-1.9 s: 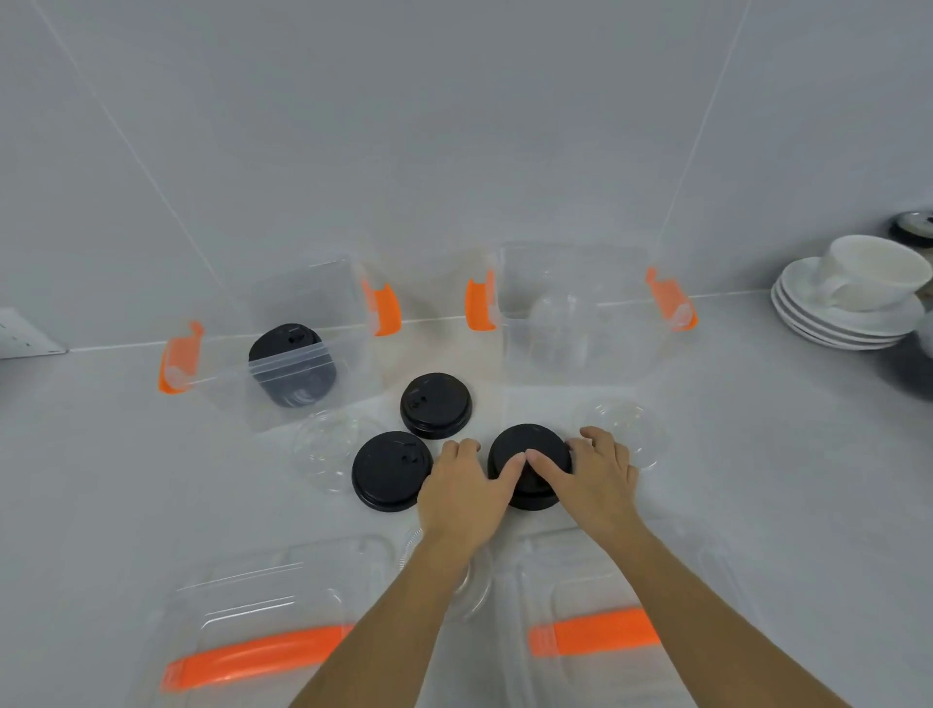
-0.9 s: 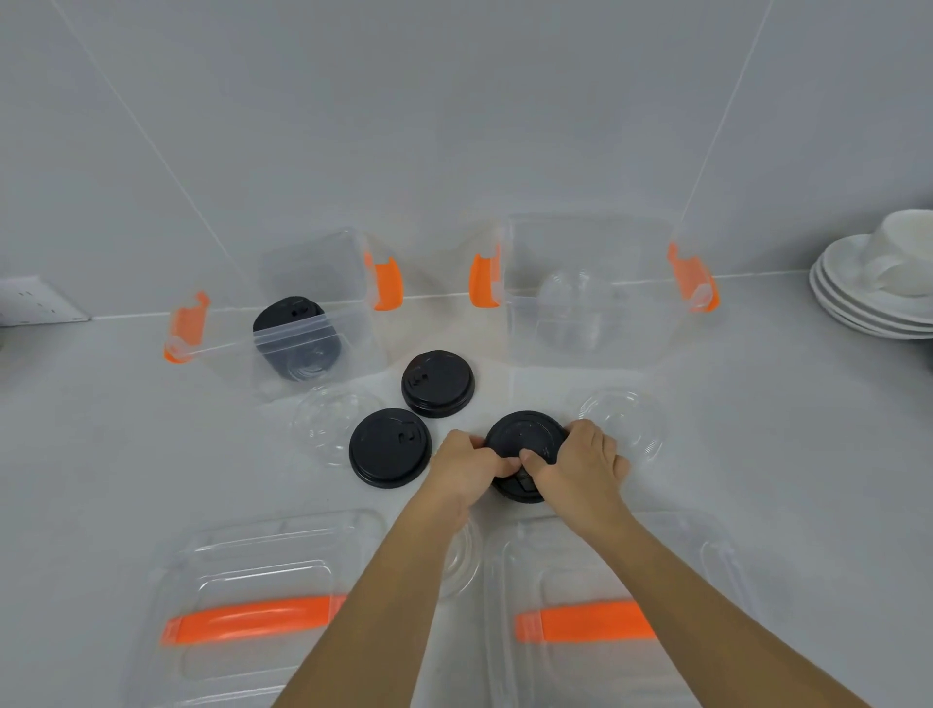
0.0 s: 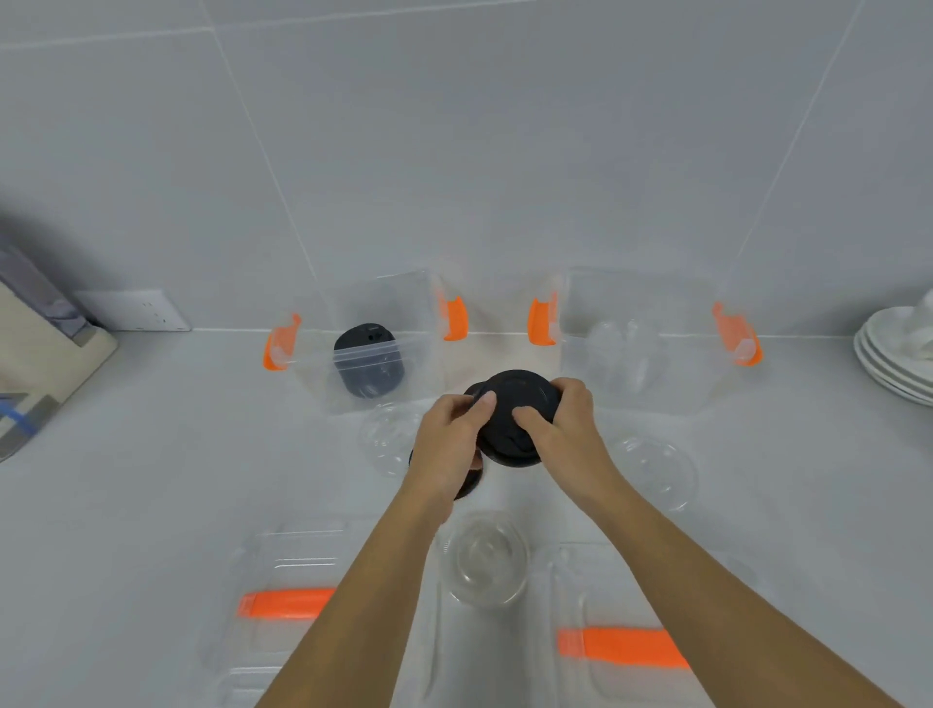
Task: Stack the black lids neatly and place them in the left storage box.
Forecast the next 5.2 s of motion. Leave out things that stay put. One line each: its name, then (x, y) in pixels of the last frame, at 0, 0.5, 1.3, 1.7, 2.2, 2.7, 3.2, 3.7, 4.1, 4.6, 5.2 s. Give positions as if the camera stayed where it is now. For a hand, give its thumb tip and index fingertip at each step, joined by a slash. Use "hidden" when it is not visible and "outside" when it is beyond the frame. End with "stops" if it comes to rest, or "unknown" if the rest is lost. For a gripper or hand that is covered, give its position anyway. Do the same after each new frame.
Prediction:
black cup lid: (516, 416) (453, 418) (441, 449) (444, 453) (442, 436) (469, 360) (485, 375) (492, 385) (493, 394) (490, 403) (487, 384)
black cup lid: (461, 476) (461, 476) (461, 476) (461, 476) (441, 471) hidden hidden hidden hidden hidden hidden
left hand: (491, 392)/(489, 399) (433, 394)/(433, 402) (423, 427)/(424, 443) (425, 433)/(424, 437) (426, 415)/(422, 419) (460, 339)/(457, 337) (474, 360)/(473, 352) (478, 372)/(479, 368) (483, 380)/(482, 371) (478, 389)/(463, 401) (480, 377)/(472, 383)
right hand: (513, 406)/(538, 384) (454, 408)/(475, 390) (437, 440)/(463, 435) (431, 450)/(460, 430) (436, 429)/(460, 409) (468, 344)/(482, 331) (484, 364)/(488, 353) (489, 374)/(503, 364) (491, 378)/(513, 375) (486, 385)/(513, 404) (484, 371)/(507, 376)

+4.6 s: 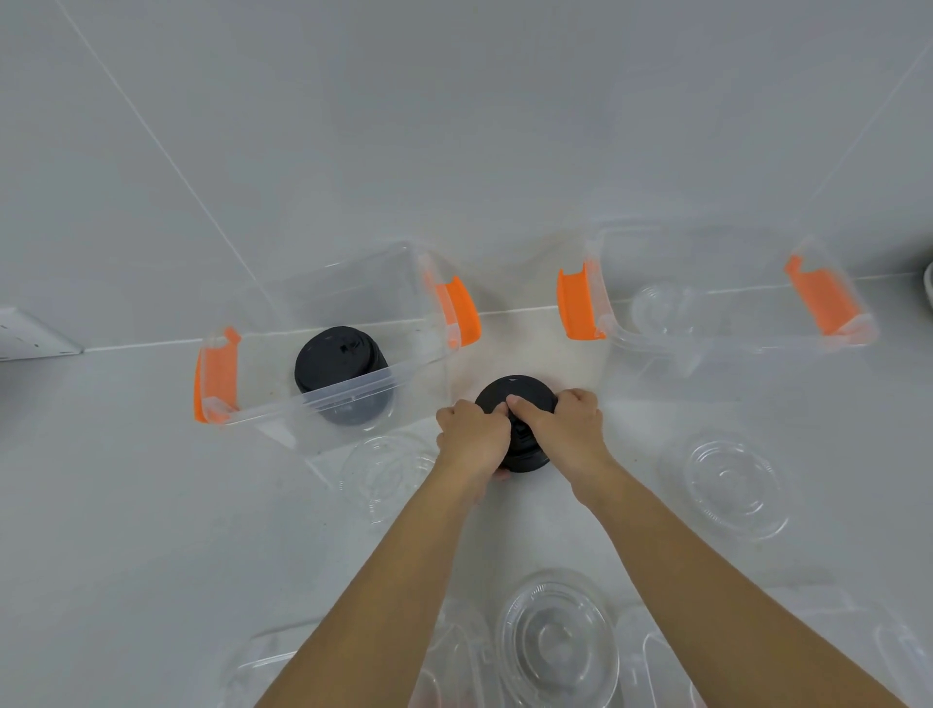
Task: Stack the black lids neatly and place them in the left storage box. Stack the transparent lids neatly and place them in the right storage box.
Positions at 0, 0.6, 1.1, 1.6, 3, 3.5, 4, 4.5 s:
black cup lid: (518, 416) (521, 404) (475, 328) (303, 254) (311, 336) (317, 342) stops
left hand: (501, 400)/(478, 411) (510, 394)/(493, 395) (455, 303)/(433, 315) (279, 234)/(305, 247) (311, 343)/(319, 345) (320, 355)/(328, 352) (288, 300)/(271, 281) (339, 262)/(292, 191)
right hand: (510, 394)/(540, 406) (513, 385)/(538, 382) (474, 296)/(503, 279) (295, 225)/(339, 211) (310, 329)/(335, 331) (312, 344)/(334, 342) (301, 297)/(344, 270) (398, 258)/(447, 134)

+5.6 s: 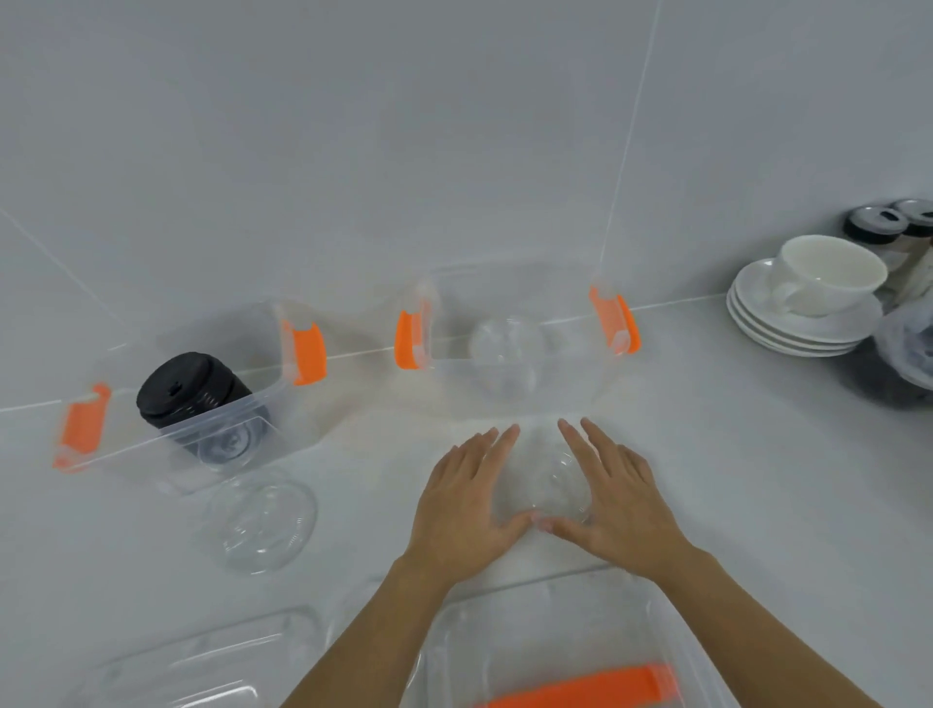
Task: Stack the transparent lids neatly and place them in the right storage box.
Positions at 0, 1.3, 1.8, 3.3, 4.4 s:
transparent cup lid: (545, 476) (480, 474) (345, 478) (224, 508) (268, 530)
left hand: (542, 505)/(512, 421) (479, 488)/(453, 431) (348, 491)/(309, 450) (219, 512)/(210, 514) (250, 541)/(246, 528)
right hand: (537, 517)/(568, 417) (481, 496)/(490, 429) (367, 451)/(370, 437) (251, 478)/(261, 476) (288, 506)/(302, 498)

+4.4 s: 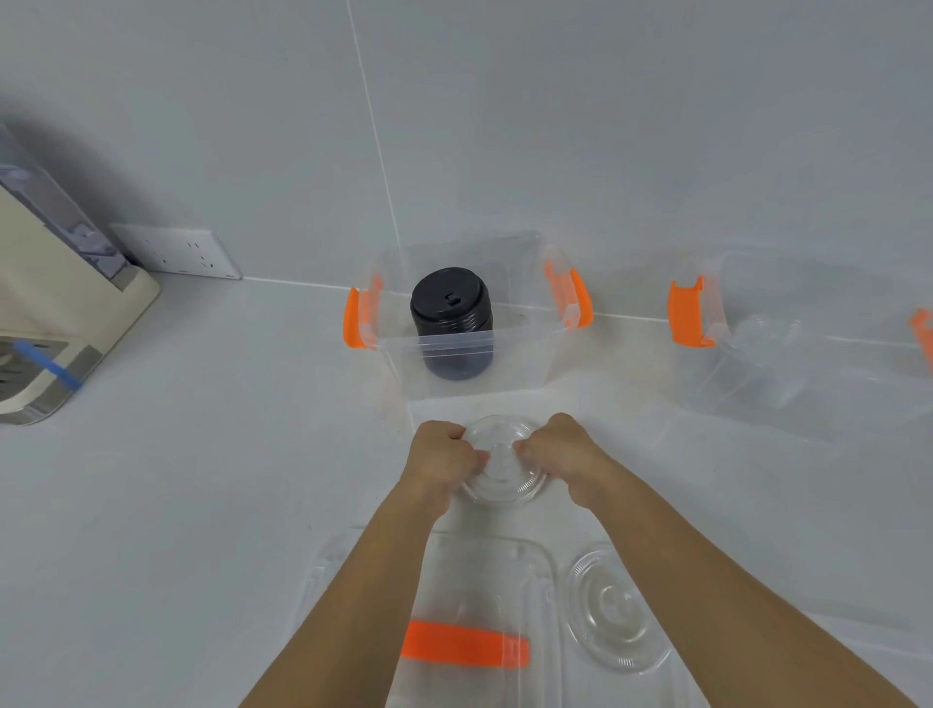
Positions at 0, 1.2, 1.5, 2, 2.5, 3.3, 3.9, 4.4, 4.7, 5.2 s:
transparent cup lid: (501, 458) (583, 473) (621, 545) (620, 598) (621, 599) (634, 485) (786, 378) outside (875, 270) (813, 313)
left hand: (484, 462)/(483, 450) (568, 470)/(553, 474) (603, 526)/(589, 530) (595, 563)/(581, 564) (609, 566)/(578, 551) (637, 466)/(618, 448) (766, 348)/(747, 353) (871, 245)/(864, 245) (822, 262)/(822, 269) (768, 303)/(789, 306)
right hand: (517, 442)/(528, 438) (611, 448)/(606, 456) (644, 522)/(650, 548) (646, 579)/(655, 606) (629, 598)/(639, 625) (669, 459)/(652, 465) (822, 346)/(797, 378) outside/(908, 263) (886, 249)/(885, 283) (821, 292)/(811, 317)

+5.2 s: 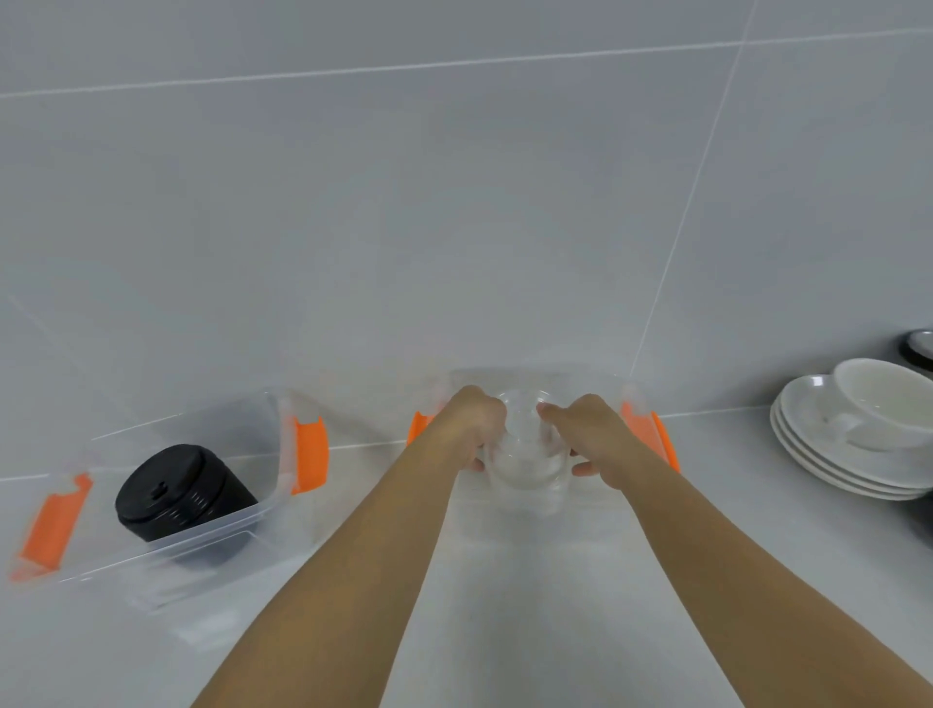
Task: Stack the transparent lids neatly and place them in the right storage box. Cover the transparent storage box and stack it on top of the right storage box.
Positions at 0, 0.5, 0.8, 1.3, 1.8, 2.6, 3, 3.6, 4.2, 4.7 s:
left hand: (496, 423)/(506, 426) (507, 431)/(512, 432) (520, 423)/(513, 434) (521, 417)/(509, 427) (523, 386)/(492, 396) (426, 579)/(352, 479) outside/(364, 665) outside outside (387, 653)/(341, 592)
right hand: (540, 402)/(547, 422) (538, 420)/(551, 436) (535, 430)/(540, 445) (534, 415)/(545, 439) (550, 398)/(579, 405) (594, 555)/(685, 443) outside/(752, 660) outside outside (710, 680)/(738, 636)

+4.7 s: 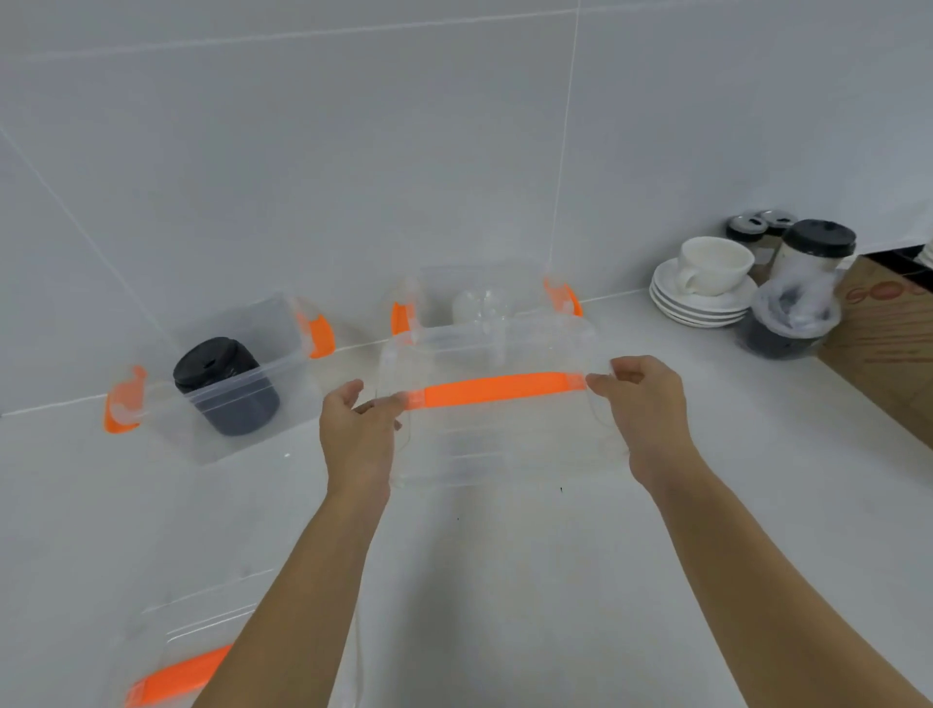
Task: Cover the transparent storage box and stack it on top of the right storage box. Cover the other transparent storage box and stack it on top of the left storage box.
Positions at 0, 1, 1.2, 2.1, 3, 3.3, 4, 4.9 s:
clear box lid with orange handle: (494, 390) (490, 266) (490, 274) (485, 290) stops
left hand: (404, 388)/(367, 375) (423, 260)/(402, 256) (428, 271)/(404, 261) (424, 299)/(423, 287) (421, 307)/(391, 333) (420, 301)/(408, 315) (412, 300)/(408, 317) (387, 281)/(348, 272)
right hand: (587, 371)/(604, 357) (564, 266)/(569, 269) (563, 271)/(570, 276) (552, 281)/(553, 282) (541, 280)/(568, 299) (543, 279)/(557, 292) (553, 278)/(561, 295) (534, 256)/(563, 245)

